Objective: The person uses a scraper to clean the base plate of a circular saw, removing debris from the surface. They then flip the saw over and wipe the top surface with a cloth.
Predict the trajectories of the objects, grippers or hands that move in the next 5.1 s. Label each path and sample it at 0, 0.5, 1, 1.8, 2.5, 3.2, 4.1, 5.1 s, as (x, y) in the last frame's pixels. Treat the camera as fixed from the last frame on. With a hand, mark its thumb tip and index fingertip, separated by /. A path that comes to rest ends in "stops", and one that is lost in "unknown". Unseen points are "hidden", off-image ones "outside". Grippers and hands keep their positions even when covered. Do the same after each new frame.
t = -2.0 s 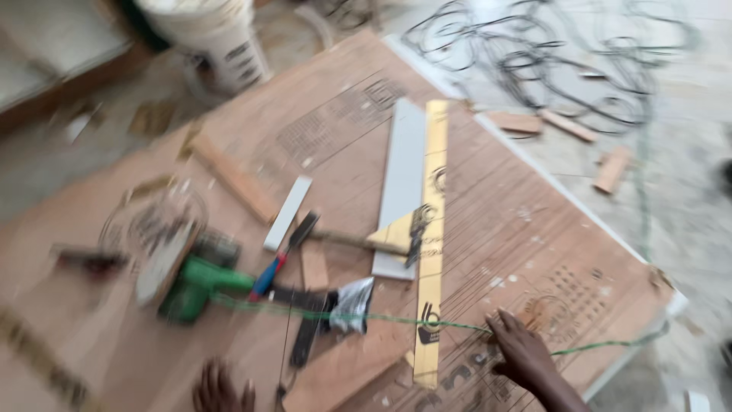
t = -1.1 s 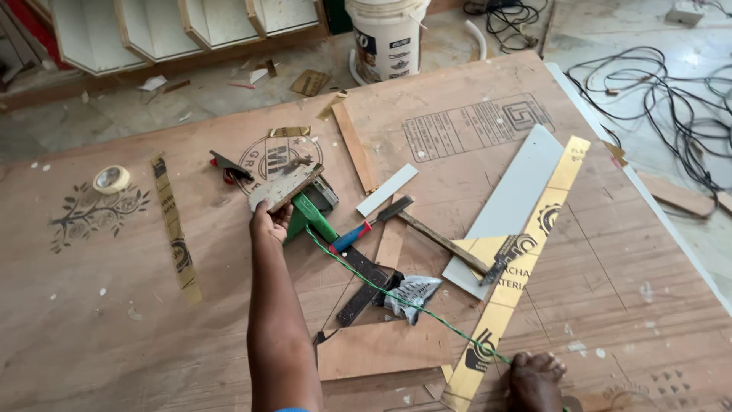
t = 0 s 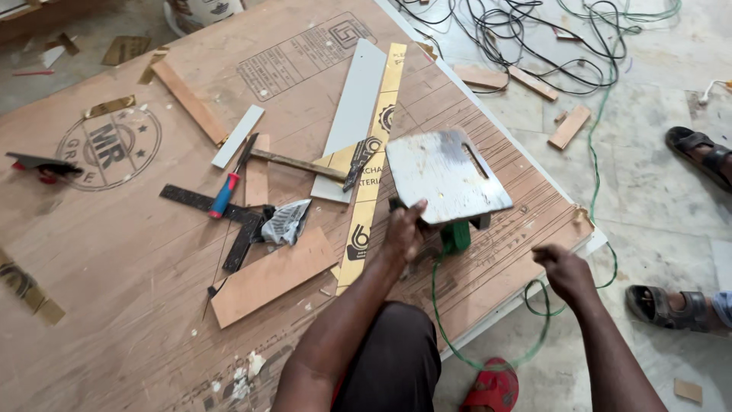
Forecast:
green circular saw with white base plate: (448, 185) (437, 181) (427, 176) (450, 181) (507, 208) (499, 209) (503, 215) (481, 181)
chisel scraper with red and blue handle: (233, 176) (233, 176) (236, 169) (508, 164) (523, 273) (503, 278) (509, 292) (488, 246)
left hand: (426, 200)/(431, 205) (428, 199)/(438, 202) (228, 195)/(217, 185) (469, 209)/(462, 201) (444, 179)/(439, 169) (434, 181)/(435, 175) (425, 183)/(437, 176) (413, 151)/(421, 146)
right hand: (547, 261)/(536, 251) (460, 204)/(457, 219) (451, 195)/(449, 211) (488, 181)/(482, 185) (535, 315)/(540, 272) (511, 312)/(515, 276) (522, 330)/(524, 297) (499, 283)/(499, 253)

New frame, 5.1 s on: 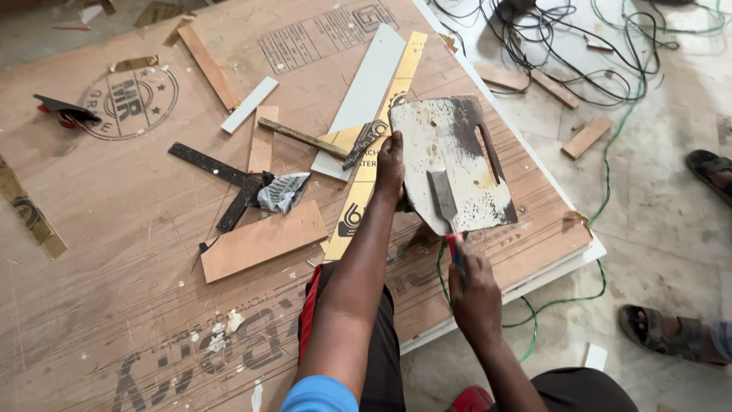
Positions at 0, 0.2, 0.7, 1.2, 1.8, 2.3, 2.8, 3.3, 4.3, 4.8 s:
green circular saw with white base plate: (451, 165) (448, 161) (448, 164) (460, 177) (461, 174) (466, 180) (470, 184) (472, 177) (478, 193) (478, 188)
chisel scraper with red and blue handle: (450, 229) (448, 213) (446, 216) (452, 240) (454, 236) (457, 255) (464, 233) (461, 228) (464, 253) (468, 245)
left hand: (396, 133)/(407, 131) (397, 129)/(408, 130) (396, 133)/(405, 147) (406, 147)/(416, 156) (409, 144)/(415, 159) (413, 145)/(424, 162) (420, 150)/(429, 159) (423, 143)/(431, 152) (432, 156)/(438, 166) (434, 152)/(438, 157)
right hand: (453, 266)/(458, 237) (456, 252)/(460, 222) (452, 254)/(457, 229) (455, 273)/(461, 245) (454, 282)/(460, 254) (456, 280)/(466, 253) (463, 273)/(472, 247) (457, 275)/(464, 246) (464, 279)/(477, 253) (463, 277)/(478, 252)

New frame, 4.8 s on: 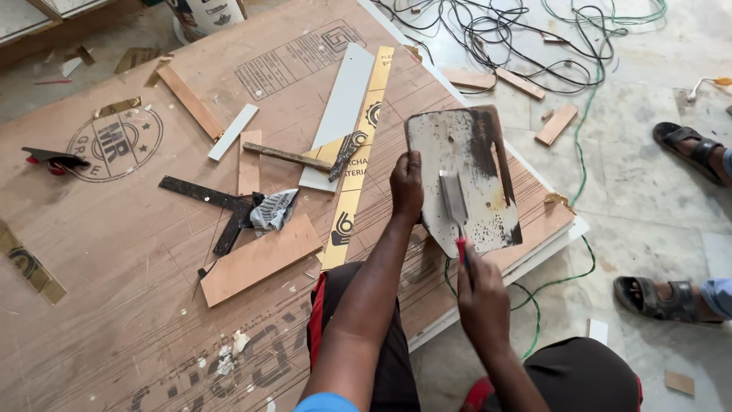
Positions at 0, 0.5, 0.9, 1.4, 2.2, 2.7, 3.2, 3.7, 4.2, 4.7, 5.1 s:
green circular saw with white base plate: (462, 180) (467, 181) (467, 177) (470, 181) (461, 160) (461, 164) (449, 160) (451, 166) (463, 165) (475, 167) (477, 171)
chisel scraper with red and blue handle: (460, 232) (464, 229) (465, 223) (460, 234) (465, 243) (472, 218) (486, 273) (466, 249) (460, 185) (462, 177) (465, 186)
left hand: (416, 152)/(420, 157) (420, 154)/(426, 163) (423, 152)/(426, 159) (426, 152)/(431, 158) (423, 129)/(429, 129) (428, 138)/(431, 135) (407, 130)/(414, 129) (404, 133)/(412, 138) (421, 131)/(432, 136) (436, 131)/(443, 146) (442, 130)/(450, 139)
right hand: (460, 263)/(470, 238) (465, 259)/(472, 233) (462, 270)/(470, 248) (459, 265)/(471, 240) (462, 282)/(474, 256) (467, 254)/(482, 229) (483, 312)/(495, 287) (465, 288)/(477, 263) (459, 221)/(469, 199) (456, 220)/(468, 197) (461, 219)/(474, 198)

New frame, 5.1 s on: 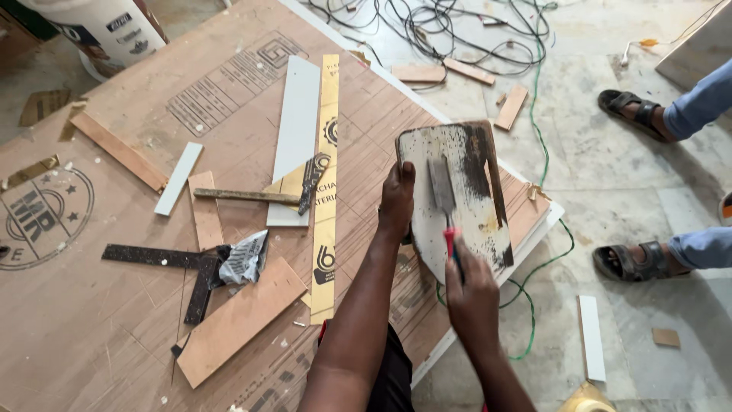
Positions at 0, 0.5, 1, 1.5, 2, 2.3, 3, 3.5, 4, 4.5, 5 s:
chisel scraper with red and blue handle: (447, 221) (457, 207) (460, 217) (460, 227) (456, 228) (459, 223) (469, 207) (465, 201) (468, 201) (469, 201) (466, 220)
left hand: (410, 161)/(419, 166) (422, 165)/(425, 169) (423, 169)/(428, 169) (423, 169)/(428, 166) (420, 172)/(423, 171) (424, 171)/(428, 166) (427, 171)/(431, 169) (426, 171)/(433, 172) (428, 169)/(433, 174) (430, 170)/(435, 170) (428, 169)/(435, 167)
right hand: (450, 259)/(459, 232) (461, 244)/(470, 218) (460, 261)/(470, 234) (463, 261)/(471, 233) (461, 255)/(469, 230) (462, 253)/(470, 227) (470, 242)/(478, 217) (471, 241)/(478, 215) (473, 242)/(483, 218) (471, 246)/(483, 220) (471, 252)/(479, 226)

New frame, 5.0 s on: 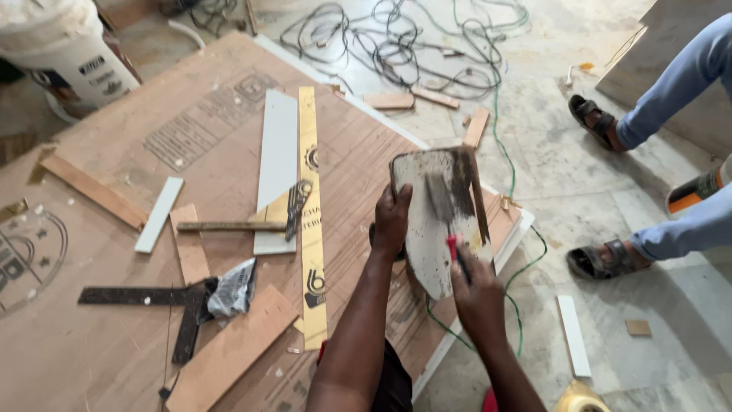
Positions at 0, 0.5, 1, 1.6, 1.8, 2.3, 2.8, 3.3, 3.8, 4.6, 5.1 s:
chisel scraper with red and blue handle: (448, 230) (453, 238) (455, 224) (447, 224) (449, 226) (447, 234) (440, 216) (443, 212) (434, 219) (430, 227) (424, 222)
left hand: (408, 185)/(414, 183) (411, 190)/(417, 189) (411, 184)/(417, 186) (406, 187)/(414, 187) (413, 179)/(416, 188) (407, 184)/(415, 185) (402, 181)/(410, 182) (415, 179)/(416, 190) (408, 183)/(414, 180) (403, 185)/(409, 187) (389, 186)/(398, 185)
right hand: (456, 260)/(461, 234) (460, 266)/(466, 239) (464, 263)/(467, 236) (458, 263)/(463, 237) (454, 268)/(461, 243) (454, 264)/(458, 237) (451, 249)/(455, 223) (449, 256)/(454, 232) (436, 247)/(443, 220) (437, 253)/(443, 225) (430, 257)/(436, 229)

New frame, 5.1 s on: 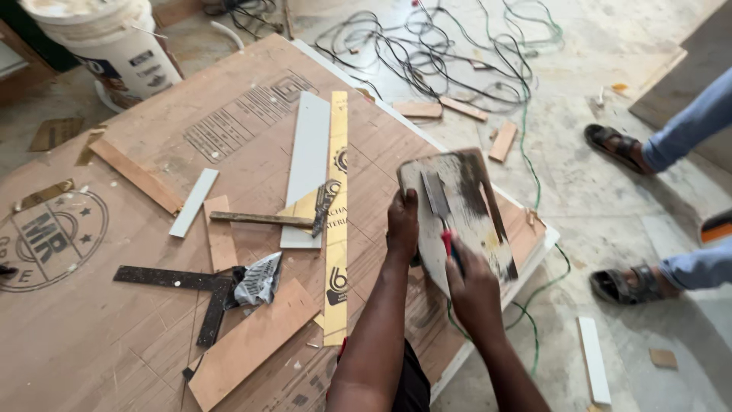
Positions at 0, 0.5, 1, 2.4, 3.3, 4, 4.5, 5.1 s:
chisel scraper with red and blue handle: (444, 225) (442, 215) (443, 237) (452, 226) (457, 216) (444, 241) (438, 244) (441, 236)
left hand: (411, 188)/(419, 188) (410, 189)/(421, 194) (409, 190)/(419, 192) (416, 189)/(424, 191) (416, 189)/(424, 197) (394, 188)/(424, 202) stops
right hand: (447, 260)/(455, 233) (446, 254)/(453, 228) (449, 266)/(455, 239) (456, 260)/(462, 234) (463, 250)/(470, 226) (451, 285)/(456, 256) (444, 287)/(448, 259) (448, 281)/(453, 253)

